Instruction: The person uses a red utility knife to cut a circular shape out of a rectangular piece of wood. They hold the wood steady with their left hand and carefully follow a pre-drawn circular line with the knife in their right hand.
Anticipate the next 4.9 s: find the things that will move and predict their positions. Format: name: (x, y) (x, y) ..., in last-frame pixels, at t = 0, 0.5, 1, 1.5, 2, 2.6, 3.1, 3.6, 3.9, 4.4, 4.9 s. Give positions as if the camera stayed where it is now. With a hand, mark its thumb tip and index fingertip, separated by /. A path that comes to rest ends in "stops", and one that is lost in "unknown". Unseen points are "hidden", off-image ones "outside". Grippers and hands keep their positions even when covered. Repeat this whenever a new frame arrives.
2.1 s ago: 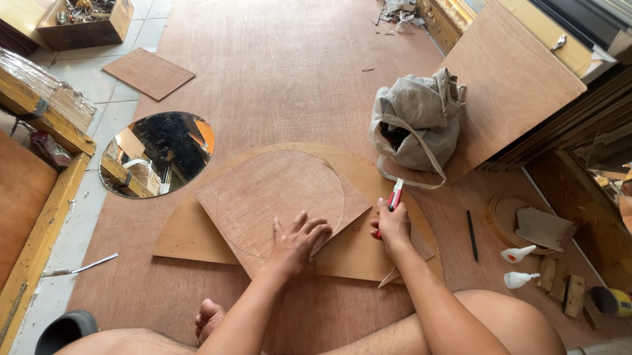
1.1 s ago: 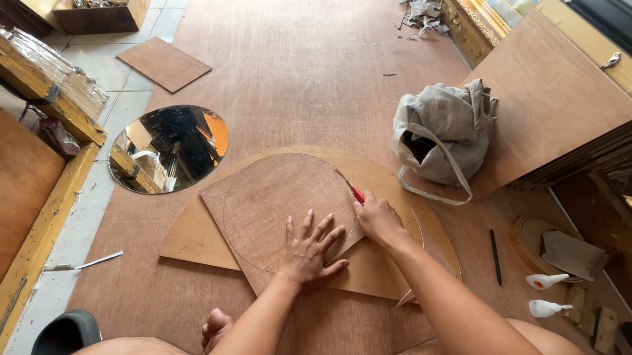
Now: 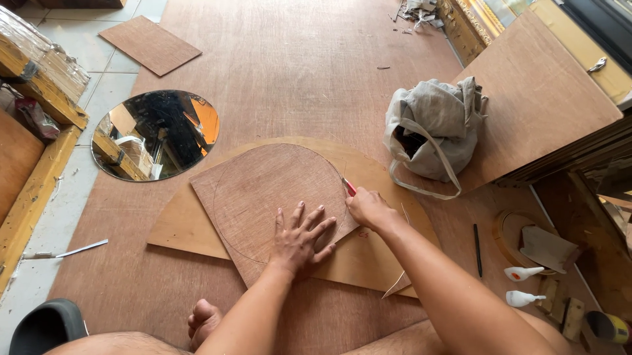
red utility knife: (350, 188) (354, 203) (352, 198) (353, 209) (353, 219) (354, 229) (395, 219) (411, 211) (401, 186) (401, 200) (401, 198)
plywood piece with drawn circle: (278, 202) (280, 203) (281, 212) (279, 212) (279, 216) (266, 221) stops
curved plywood corner offcut: (413, 270) (413, 270) (413, 270) (413, 270) (413, 270) (413, 270) (413, 270) (425, 278) (394, 238) (386, 236) (374, 225)
curved plywood corner offcut: hidden hidden hidden (361, 199) (358, 201) (364, 206) (364, 206) (364, 206) (372, 211) (379, 225) (373, 222)
left hand: (333, 247)/(333, 220) (336, 244)/(334, 216) (329, 257)/(332, 225) (330, 251)/(331, 224) (329, 251)/(331, 225) (326, 241)/(322, 216) (332, 238)/(327, 213) (344, 243)/(343, 242) (351, 246)/(349, 231) (360, 257)/(355, 246) (354, 251)/(348, 239)
right hand: (351, 199)/(358, 201) (350, 215)/(357, 221) (352, 208)/(358, 208) (348, 223)/(354, 226) (348, 234)/(353, 241) (351, 241)/(359, 247) (389, 231)/(391, 232) (405, 232)/(413, 223) (386, 199)/(397, 193) (394, 214)/(400, 214) (386, 208)/(392, 209)

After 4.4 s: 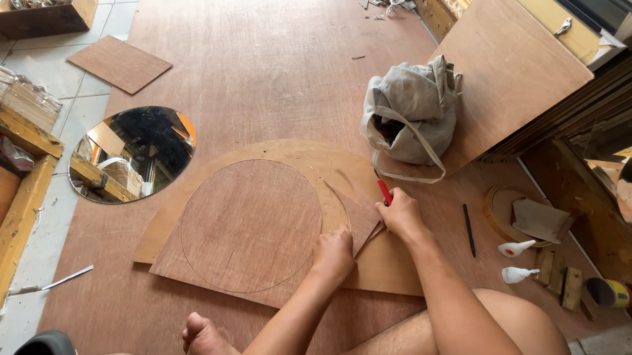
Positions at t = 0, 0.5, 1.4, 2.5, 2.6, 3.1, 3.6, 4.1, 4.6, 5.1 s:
red utility knife: (384, 190) (383, 189) (363, 182) (365, 186) (363, 188) (360, 195) (353, 188) (346, 200) (328, 202) (319, 202)
plywood piece with drawn circle: (251, 224) (251, 224) (251, 224) (264, 214) (264, 220) (264, 239) (262, 219) (256, 219) (247, 227) (248, 227)
curved plywood corner offcut: (371, 229) (357, 219) (291, 89) (306, 100) stops
curved plywood corner offcut: (361, 219) (355, 216) (288, 87) (306, 98) stops
tan semicircular board: (286, 219) (286, 219) (286, 219) (297, 223) (298, 226) (296, 237) stops
left hand: (347, 253)/(342, 242) (341, 248)/(334, 236) (287, 120)/(271, 130) (187, 210)/(159, 207) (181, 217)/(154, 219) (245, 215)/(215, 206) (283, 257)/(284, 208) (312, 243)/(314, 207) (304, 227)/(302, 201) (308, 228)/(303, 202)
right hand: (378, 206)/(385, 205) (368, 200)/(375, 201) (350, 178)/(350, 185) (352, 189)/(351, 192) (352, 191)/(350, 195) (348, 200)/(346, 204) (340, 193)/(339, 196) (331, 198)/(332, 206) (322, 211)/(326, 213) (319, 212)/(324, 214)

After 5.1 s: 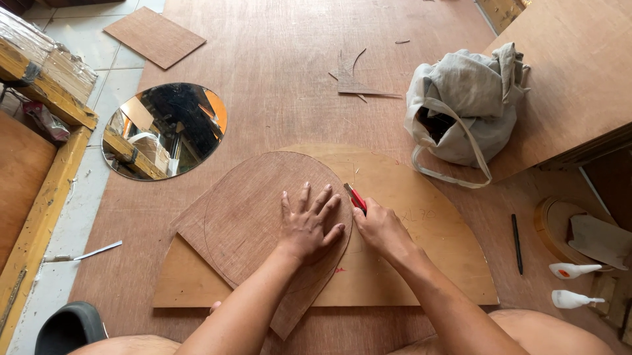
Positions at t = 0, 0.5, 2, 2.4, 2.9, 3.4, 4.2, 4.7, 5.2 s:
red utility knife: (357, 200) (356, 204) (357, 204) (381, 187) (380, 192) (357, 202) (354, 207) (354, 213) (363, 221)
left hand: (342, 227)/(338, 198) (341, 226)/(338, 198) (341, 229)/(336, 196) (340, 242)/(338, 202) (341, 230)/(341, 198) (338, 231)/(336, 199) (338, 230)/(336, 199) (338, 230)/(336, 199) (337, 217)/(332, 190)
right hand: (358, 211)/(360, 213) (359, 217)/(364, 221) (354, 215)/(362, 219) (375, 194)/(371, 197) (375, 200)/(373, 200) (356, 212)/(359, 218) (353, 221)/(359, 227) (352, 226)/(360, 232) (361, 231)/(362, 244)

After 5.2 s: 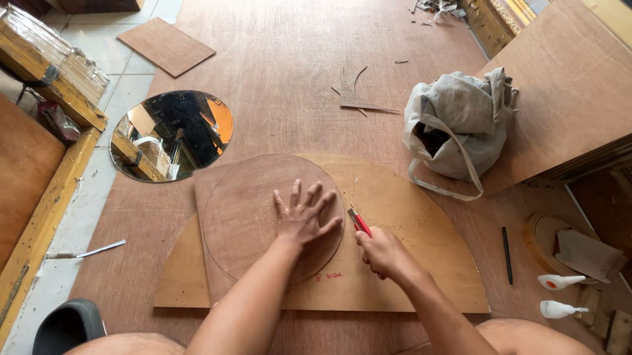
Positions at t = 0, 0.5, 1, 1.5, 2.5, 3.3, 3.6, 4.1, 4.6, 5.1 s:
red utility knife: (361, 225) (368, 207) (402, 204) (373, 197) (349, 183) (347, 186) (350, 192) (354, 186) (345, 184) (348, 191)
left hand: (337, 220)/(332, 194) (302, 253)/(315, 220) (313, 194)/(292, 179) (325, 213)/(309, 188) (336, 267)/(332, 226) (337, 260)/(330, 218) stops
right hand: (359, 234)/(360, 247) (369, 196)/(358, 201) (413, 195)/(401, 193) (370, 195)/(363, 200) (347, 194)/(354, 199) (351, 196)/(357, 201) (351, 204)/(358, 210) (351, 195)/(353, 203) (347, 197)/(352, 202) (350, 204)/(356, 207)

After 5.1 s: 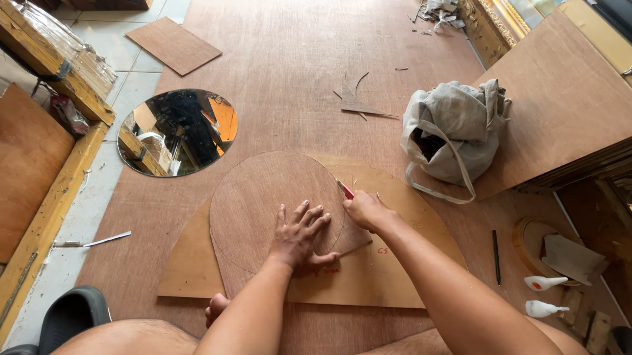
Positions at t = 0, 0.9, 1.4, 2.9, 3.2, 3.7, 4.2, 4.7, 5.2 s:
red utility knife: (347, 192) (349, 200) (346, 199) (350, 206) (353, 205) (353, 207) (353, 211) (355, 215) (352, 201)
plywood piece with drawn circle: (276, 215) (276, 219) (274, 221) (279, 228) stops
right hand: (348, 205)/(354, 208) (346, 211)/(360, 211) (346, 212)/(352, 211) (351, 222)/(358, 220) (354, 221)/(362, 218) (356, 221)/(363, 219) (355, 227)/(359, 227) (359, 227)/(365, 226) (355, 214)/(361, 213)

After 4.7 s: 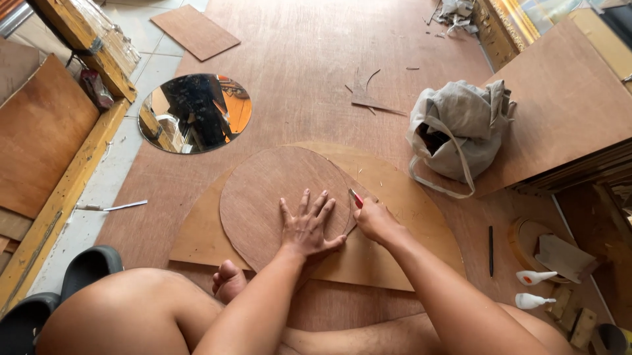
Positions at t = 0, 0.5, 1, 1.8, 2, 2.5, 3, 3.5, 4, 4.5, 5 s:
red utility knife: (357, 199) (355, 186) (358, 196) (358, 193) (358, 197) (359, 192) (360, 197) (362, 206) (363, 215) (366, 229) (373, 247)
right hand: (359, 211)/(365, 211) (356, 199)/(362, 199) (360, 208)/(364, 209) (360, 208)/(364, 207) (360, 210)/(365, 210) (359, 206)/(363, 205) (360, 208)/(366, 211) (359, 218)/(366, 217) (358, 234)/(368, 230) (360, 239)/(371, 241) (372, 261)/(376, 262)

